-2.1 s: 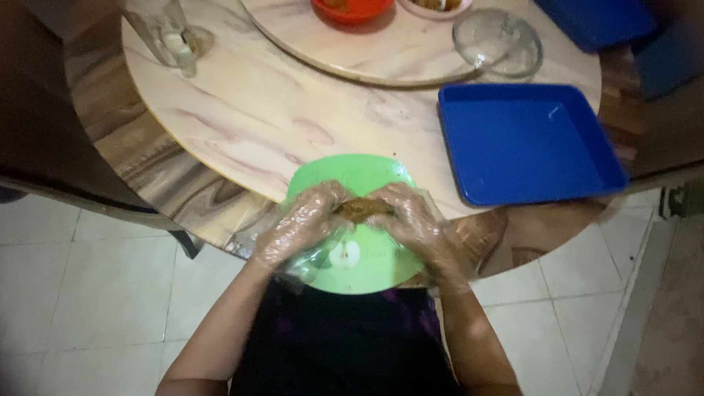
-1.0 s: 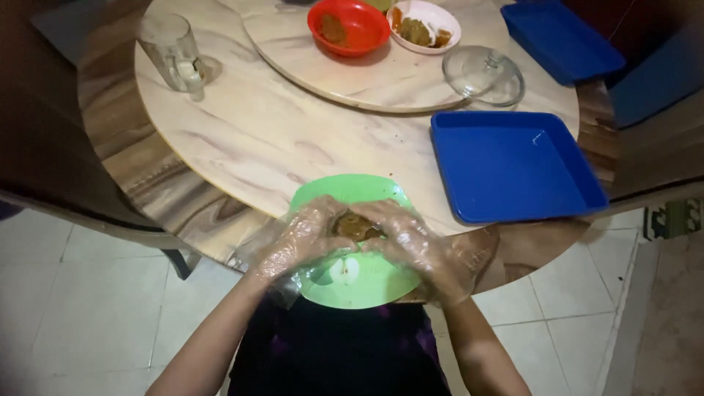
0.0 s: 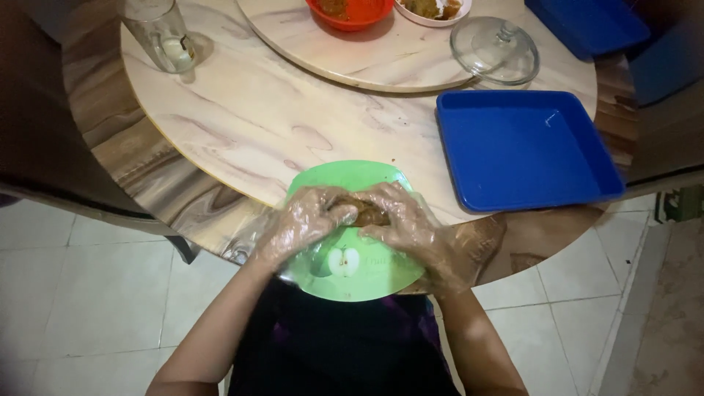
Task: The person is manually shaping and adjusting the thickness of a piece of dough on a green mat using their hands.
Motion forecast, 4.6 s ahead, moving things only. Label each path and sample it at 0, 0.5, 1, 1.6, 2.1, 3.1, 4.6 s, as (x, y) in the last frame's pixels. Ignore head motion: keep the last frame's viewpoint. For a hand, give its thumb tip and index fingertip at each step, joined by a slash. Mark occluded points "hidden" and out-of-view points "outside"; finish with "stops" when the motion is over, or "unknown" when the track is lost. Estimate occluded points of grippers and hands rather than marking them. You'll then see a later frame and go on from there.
brown piece of dough: (364, 213) (360, 210) (354, 213) (362, 228) (358, 218) stops
left hand: (358, 213)/(356, 208) (353, 223)/(350, 217) (342, 231)/(341, 209) (365, 262)/(345, 210) (361, 231)/(349, 237) (340, 236)/(348, 223) (343, 231)/(349, 220)
right hand: (358, 234)/(355, 196) (356, 215)/(353, 203) (361, 225)/(359, 198) (370, 264)/(373, 204) (346, 234)/(345, 208) (357, 227)/(361, 216) (355, 237)/(354, 226)

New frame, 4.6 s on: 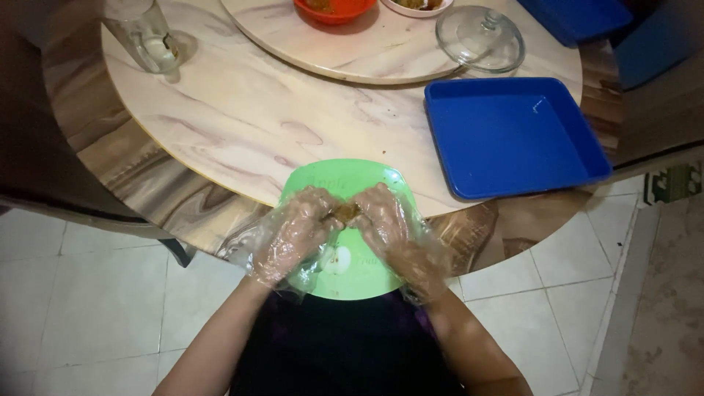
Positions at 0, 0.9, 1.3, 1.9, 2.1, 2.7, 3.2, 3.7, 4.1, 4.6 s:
left hand: (336, 224)/(342, 214) (354, 215)/(349, 202) (333, 230)/(339, 198) (325, 222)/(318, 222) (343, 233)/(335, 220) (359, 227)/(345, 236) (354, 241)/(341, 218) (307, 192)/(300, 180) (316, 184)/(306, 171) (314, 185)/(305, 170)
right hand: (348, 230)/(347, 219) (350, 238)/(347, 202) (343, 215)/(337, 209) (372, 229)/(368, 205) (368, 242)/(364, 207) (358, 234)/(335, 211) (369, 230)/(344, 204) (302, 300)/(301, 302) (314, 322)/(314, 321) (480, 184)/(484, 157)

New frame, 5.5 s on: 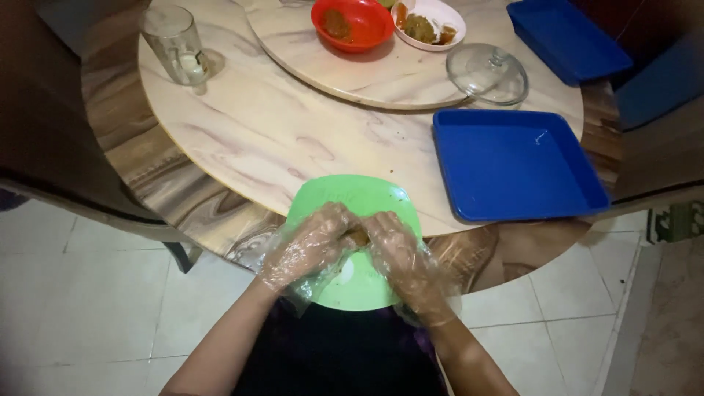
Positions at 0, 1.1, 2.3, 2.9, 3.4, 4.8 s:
brown piece of dough: (357, 235) (341, 228) (361, 228) (368, 226) (359, 224) (359, 228)
left hand: (360, 242)/(359, 236) (354, 253)/(351, 228) (358, 243)/(362, 232) (366, 232)/(357, 232) (346, 230)/(344, 219) (365, 265)/(344, 224)
right hand: (383, 225)/(376, 221) (343, 242)/(347, 235) (359, 227)/(357, 215) (383, 242)/(370, 218) (374, 230)/(367, 210) (375, 264)/(368, 248)

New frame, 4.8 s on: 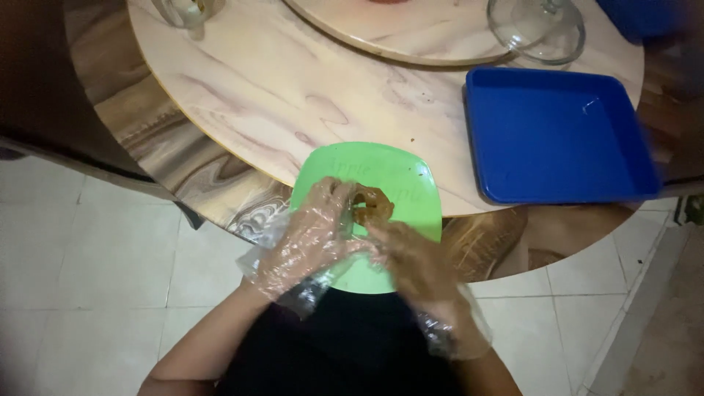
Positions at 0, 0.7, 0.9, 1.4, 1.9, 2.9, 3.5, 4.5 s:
left hand: (378, 248)/(356, 199) (375, 210)/(371, 208) (371, 214)/(366, 211) (369, 223)/(355, 216) (367, 210)/(364, 203) (363, 204)/(364, 209) (345, 221)/(344, 199) (363, 214)/(366, 216)
right hand: (389, 245)/(381, 228) (363, 225)/(370, 199) (370, 217)/(373, 203) (378, 214)/(375, 193) (374, 216)/(368, 187) (388, 214)/(385, 207) (380, 240)/(379, 226) (362, 222)/(370, 203)

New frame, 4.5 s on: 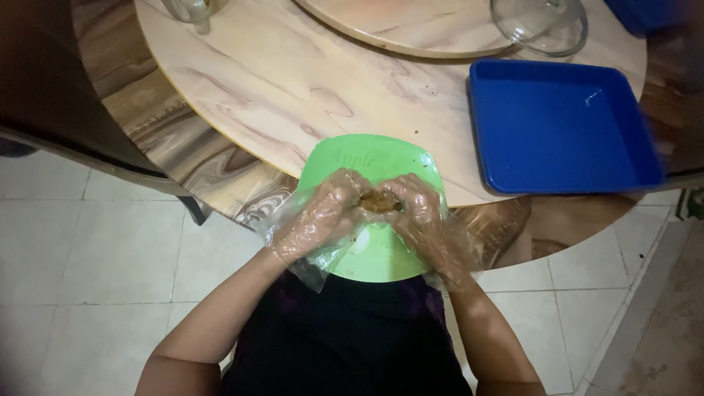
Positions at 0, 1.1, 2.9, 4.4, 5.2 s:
left hand: (369, 202)/(371, 204) (361, 239)/(367, 215) (336, 202)/(330, 189) (359, 213)/(371, 204) (382, 206)/(379, 194)
right hand: (367, 210)/(375, 193) (379, 238)/(378, 210) (378, 205)/(376, 214) (417, 216)/(392, 206) (374, 202)/(378, 198)

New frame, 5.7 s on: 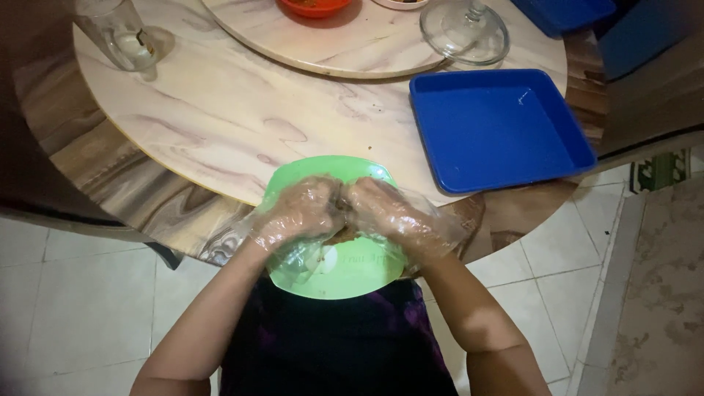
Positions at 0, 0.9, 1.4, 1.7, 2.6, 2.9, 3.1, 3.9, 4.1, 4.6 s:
brown piece of dough: (344, 220) (343, 223) (337, 229) (339, 225) (328, 232) (337, 223) stops
left hand: (336, 221)/(336, 204) (329, 227)/(332, 211) (331, 221)/(336, 209) (338, 219)/(333, 209) (329, 222)/(325, 209) (313, 227)/(311, 207) (309, 234)/(309, 226) (303, 240)/(304, 231) (304, 260)/(296, 244) (307, 243)/(306, 237)
right hand: (352, 216)/(351, 211) (353, 217)/(350, 213) (339, 205)/(344, 227) (355, 221)/(352, 219) (337, 218)/(337, 224) (357, 215)/(351, 205) (378, 228)/(376, 229) (369, 233)/(380, 238) (364, 237)/(374, 235) (376, 232)/(377, 230)

